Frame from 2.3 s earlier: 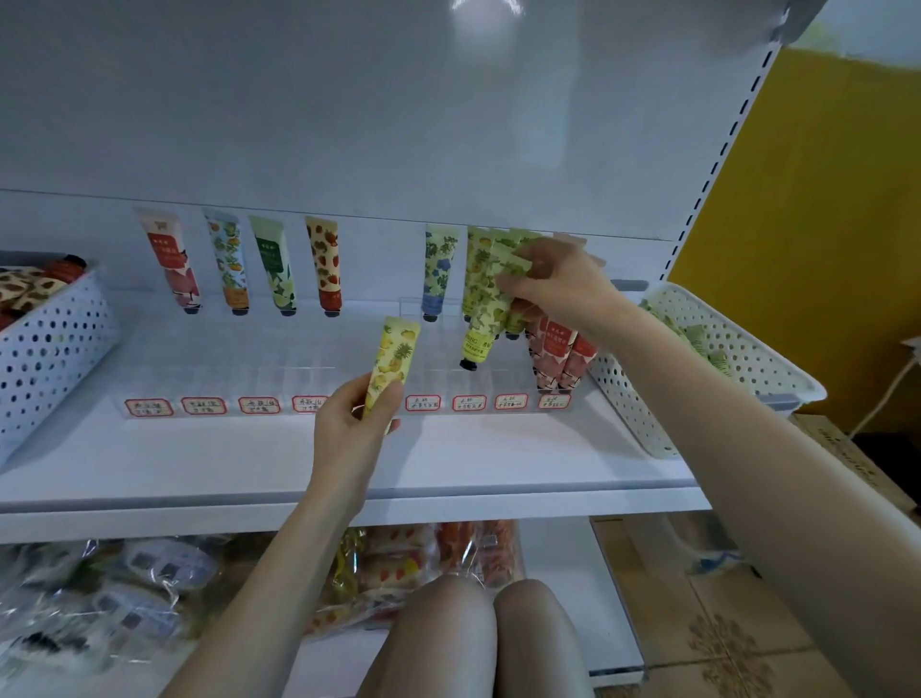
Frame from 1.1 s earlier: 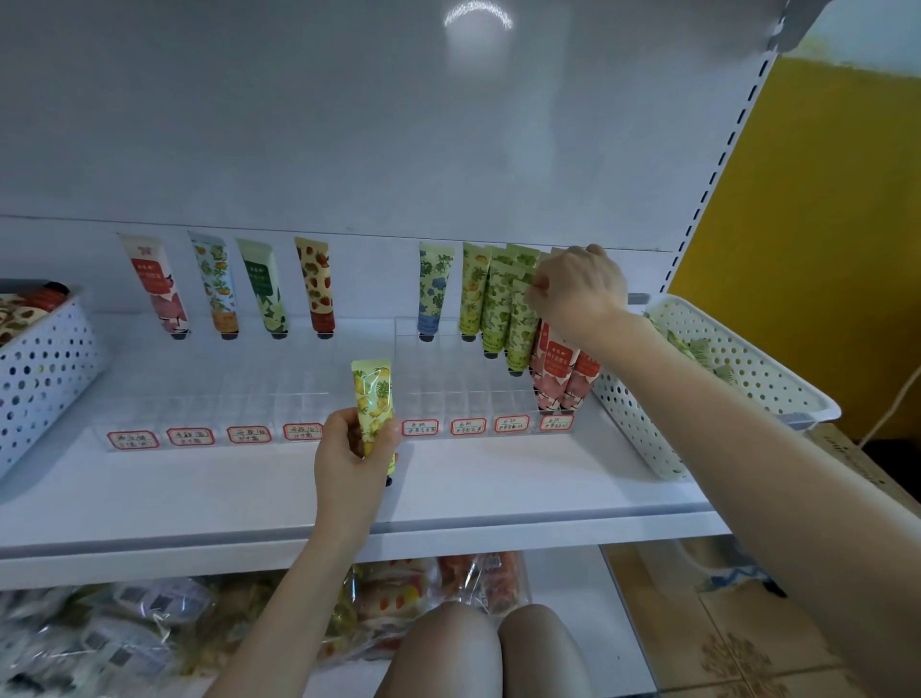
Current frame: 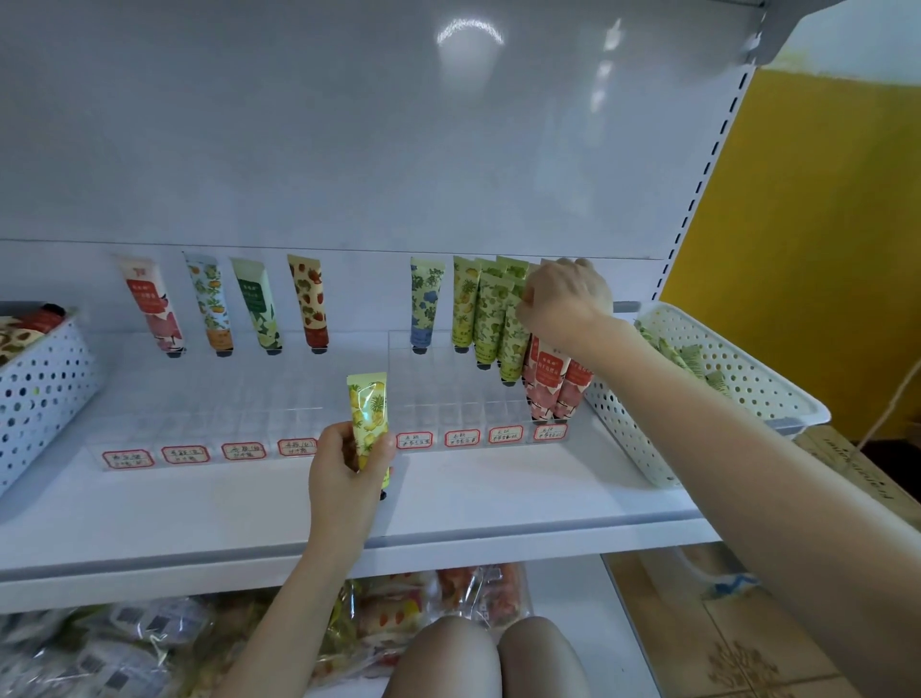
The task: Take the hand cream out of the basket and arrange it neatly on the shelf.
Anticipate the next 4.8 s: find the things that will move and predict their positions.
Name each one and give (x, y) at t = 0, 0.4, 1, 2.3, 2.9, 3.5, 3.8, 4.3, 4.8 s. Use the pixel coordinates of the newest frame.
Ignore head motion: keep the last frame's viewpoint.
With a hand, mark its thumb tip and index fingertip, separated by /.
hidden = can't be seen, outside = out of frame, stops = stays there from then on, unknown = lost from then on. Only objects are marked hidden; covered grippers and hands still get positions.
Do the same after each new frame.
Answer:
yellow pineapple-print hand cream tube: (370, 427) (370, 427) (370, 426) (369, 425) (395, 408) (469, 345) (474, 261) (455, 288) (451, 298)
left hand: (387, 428)/(373, 426) (387, 429)/(373, 425) (386, 427)/(371, 425) (388, 430)/(374, 422) (411, 409)/(401, 402) (447, 432)/(440, 417) (445, 472)/(445, 471) (446, 473)/(445, 474) (448, 463)/(450, 456)
right hand: (538, 299)/(536, 312) (542, 297)/(541, 307) (538, 296)/(535, 305) (524, 299)/(529, 308) (527, 259)/(529, 271) (480, 302)/(488, 315) (500, 219)/(499, 237) (479, 240)/(476, 249) (468, 249)/(473, 271)

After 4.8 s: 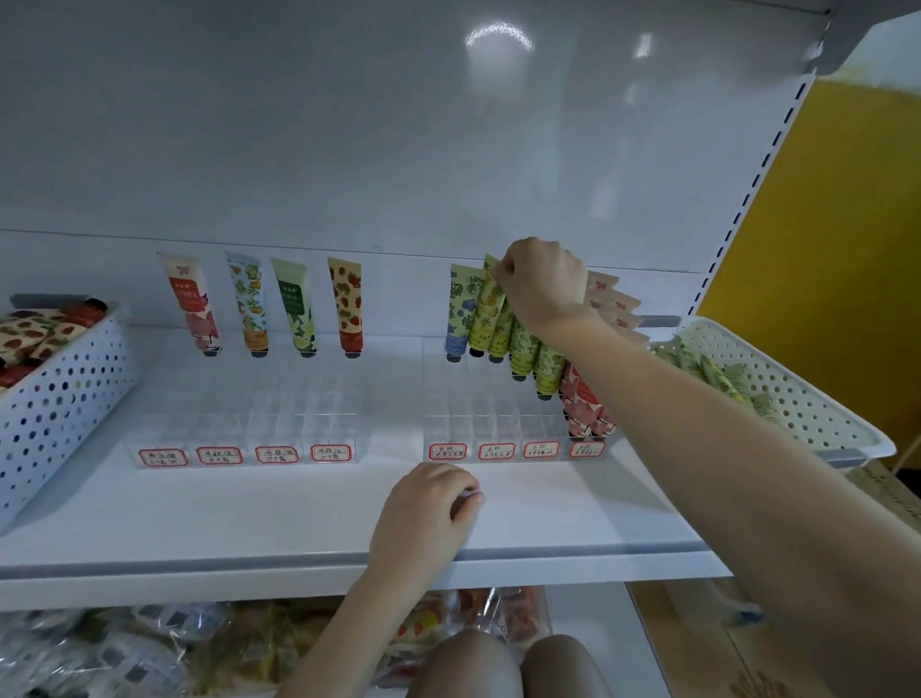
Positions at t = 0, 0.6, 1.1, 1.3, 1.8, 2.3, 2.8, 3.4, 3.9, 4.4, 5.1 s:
yellow pineapple-print hand cream tube: hidden hidden hidden hidden hidden hidden hidden hidden (743, 371) (773, 335) (619, 361)
green olive-print hand cream tube: hidden hidden hidden hidden hidden hidden hidden hidden hidden (707, 319) (540, 402)
yellow pineapple-print hand cream tube: hidden hidden hidden hidden hidden hidden hidden hidden hidden (676, 345) (498, 451)
left hand: (484, 478)/(484, 470) (484, 476)/(485, 468) (484, 477)/(485, 467) (484, 478)/(485, 466) (484, 476)/(484, 463) (487, 478)/(486, 475) (715, 393)/(696, 383) (689, 368)/(671, 369) (706, 372)/(686, 371) (726, 326)/(683, 302) (556, 434)/(543, 384)
right hand: (510, 257)/(513, 280) (499, 265)/(504, 285) (514, 279)/(510, 291) (511, 274)/(505, 284) (512, 279)/(500, 279) (509, 250)/(514, 257) (789, 342)/(777, 354) (740, 398)/(762, 393) (733, 387)/(776, 389) (770, 340)/(784, 321) (603, 345)/(605, 356)

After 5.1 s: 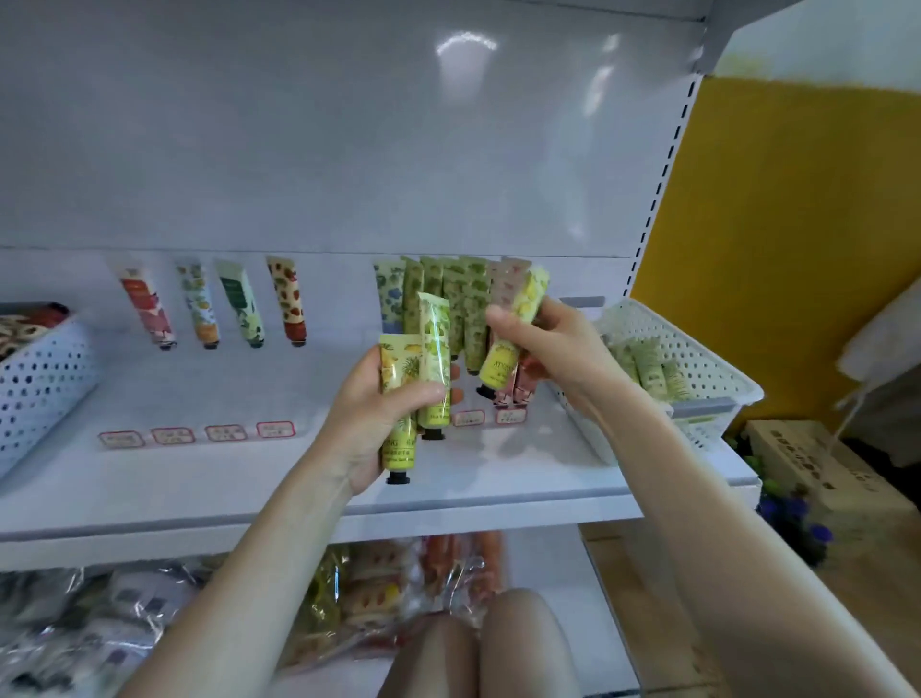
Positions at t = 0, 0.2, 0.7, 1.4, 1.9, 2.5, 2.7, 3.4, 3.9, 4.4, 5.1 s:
yellow pineapple-print hand cream tube: (514, 330) (485, 347) (471, 368) (429, 302) (424, 312) (429, 312) (429, 312) (418, 311) (407, 311) stops
green olive-print hand cream tube: (435, 364) (393, 391) (370, 408) (336, 418) (339, 418) (341, 417) (343, 416) (389, 362) (470, 315) (451, 324) (450, 327)
yellow pineapple-print hand cream tube: (399, 407) (360, 435) (341, 452) (319, 445) (322, 447) (324, 448) (324, 448) (351, 418) (352, 440) (355, 451) (356, 451)
left hand: (448, 390)/(438, 349) (405, 416)/(397, 379) (386, 423)/(377, 392) (344, 412)/(330, 408) (350, 416)/(334, 408) (351, 416)/(336, 410) (353, 416)/(338, 408) (374, 378)/(386, 358) (364, 395)/(366, 405) (365, 404)/(365, 419) (368, 404)/(368, 423)
right hand: (483, 312)/(496, 324) (451, 316)/(476, 343) (444, 329)/(460, 357) (424, 291)/(436, 286) (446, 277)/(448, 289) (461, 279)/(454, 290) (458, 277)/(452, 291) (394, 300)/(400, 321) (483, 269)/(497, 293) (470, 292)/(478, 308) (464, 296)/(474, 303)

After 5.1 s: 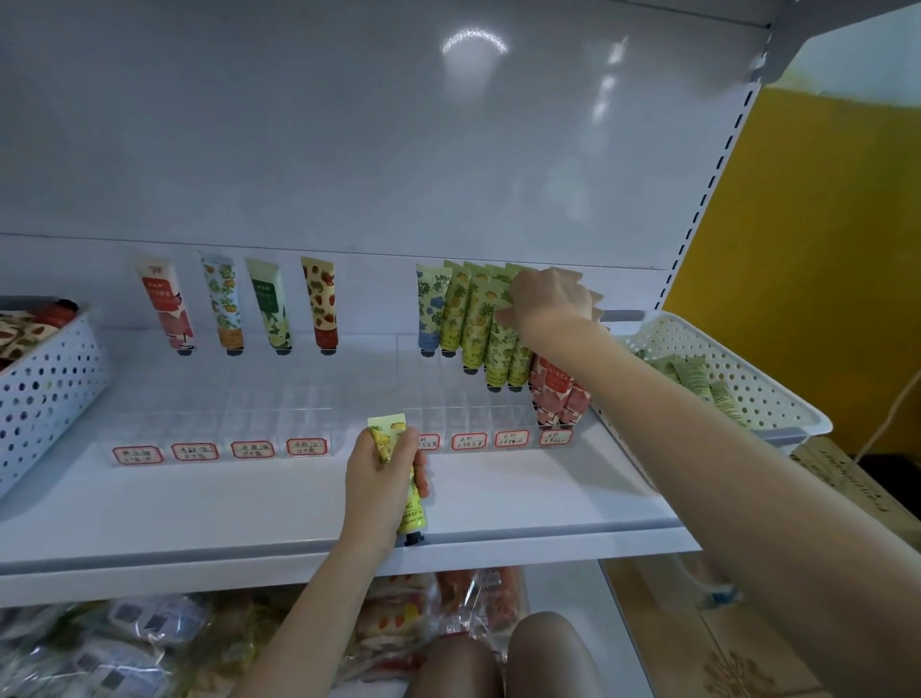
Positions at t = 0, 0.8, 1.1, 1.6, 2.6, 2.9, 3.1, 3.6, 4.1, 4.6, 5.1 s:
yellow pineapple-print hand cream tube: (400, 475) (397, 475) (399, 474) (400, 475) (479, 351) (472, 294) (459, 312) (457, 322) stops
left hand: (412, 424)/(412, 444) (412, 425)/(410, 444) (411, 424)/(409, 443) (398, 425)/(407, 434) (447, 458)/(439, 462) (445, 474)/(442, 463) (443, 479)/(436, 474) (445, 473)/(439, 461) (445, 488)/(434, 505) (450, 477)/(430, 480) (585, 424)/(581, 425)
right hand: (514, 309)/(528, 317) (508, 311)/(526, 312) (505, 308)/(523, 314) (508, 293)/(533, 302) (498, 313)/(503, 327) (503, 253)/(505, 268) (491, 267)/(487, 284) (479, 280)/(475, 288) (484, 288)/(471, 292) (481, 273)/(490, 273) (680, 295)/(668, 308)

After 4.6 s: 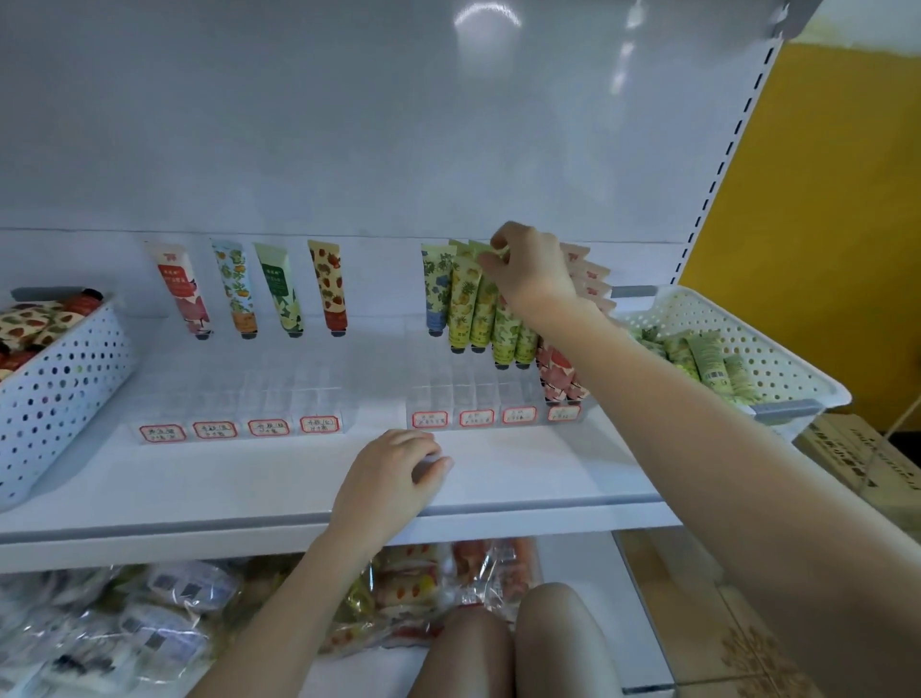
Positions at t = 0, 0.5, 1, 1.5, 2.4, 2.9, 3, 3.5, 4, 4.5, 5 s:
green olive-print hand cream tube: hidden hidden hidden hidden hidden (808, 264) (801, 259) (622, 286) (503, 328) (495, 337) (531, 314)
yellow pineapple-print hand cream tube: hidden hidden hidden hidden hidden (739, 281) (708, 281) (406, 415) (366, 440) (377, 432) (400, 441)
green olive-print hand cream tube: hidden hidden hidden hidden hidden (708, 319) (684, 339) (412, 478) (377, 484) (384, 470) (396, 474)
left hand: (455, 451)/(438, 455) (587, 396)/(584, 398) (708, 359)/(705, 370) (701, 374)/(675, 380) (730, 359)/(693, 345) (759, 252)/(725, 221) (729, 262)/(691, 228) (414, 373)/(383, 345) (359, 392)/(341, 378) (362, 386)/(347, 381) (389, 397)/(368, 418)
right hand: (484, 249)/(493, 250) (687, 264)/(676, 278) (802, 348)/(807, 372) (771, 362)/(751, 368) (736, 351)/(761, 355) (812, 246)/(816, 243) (800, 239)/(807, 239) (617, 272)/(625, 225) (476, 288)/(510, 246) (502, 277)/(508, 282) (537, 270)/(554, 287)

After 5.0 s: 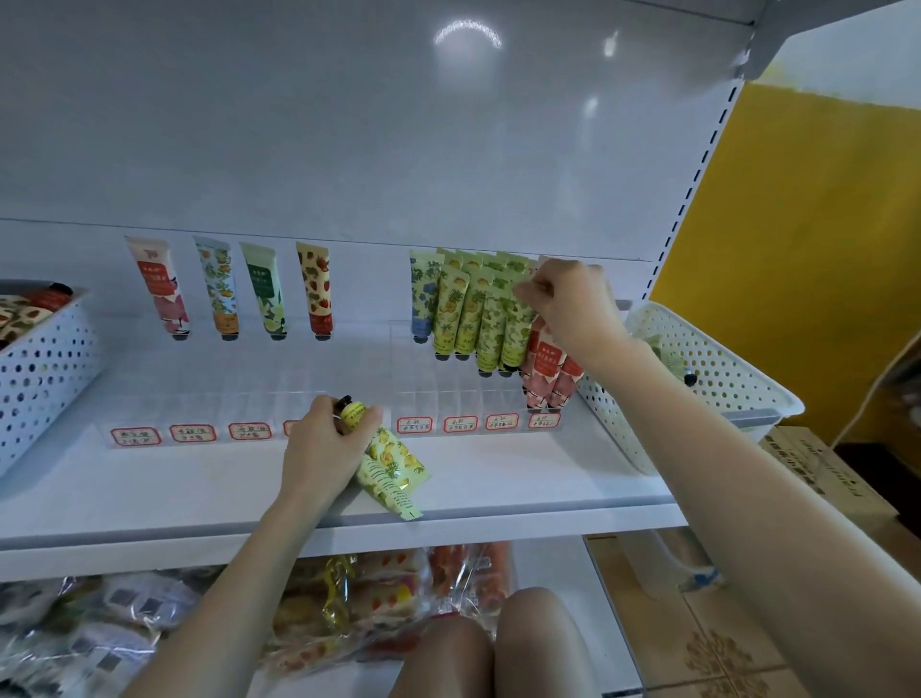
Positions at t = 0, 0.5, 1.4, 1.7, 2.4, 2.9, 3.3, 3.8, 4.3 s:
green olive-print hand cream tube: (518, 324) (519, 338) (518, 345) (519, 345) (520, 345) (522, 344) (519, 355) stops
yellow pineapple-print hand cream tube: (384, 446) (387, 448) (394, 446) (405, 448) (410, 439) (432, 398) (437, 378) (481, 308) (474, 324)
green olive-print hand cream tube: (380, 479) (381, 481) (386, 484) (395, 489) (403, 481) (430, 455) (439, 459) (387, 419) (359, 408)
left hand: (375, 402)/(352, 423) (376, 404)/(353, 426) (381, 397)/(367, 420) (392, 401)/(377, 423) (396, 390)/(382, 416) (406, 354)/(402, 382) (408, 351)/(393, 367) (354, 398)/(377, 421) (380, 414)/(372, 403)
right hand: (523, 282)/(539, 298) (518, 301)/(532, 317) (525, 312)/(537, 325) (531, 315)/(542, 330) (524, 310)/(533, 324) (523, 294)/(532, 288) (472, 384)/(476, 389) (496, 270)/(503, 288) (485, 289)/(496, 299)

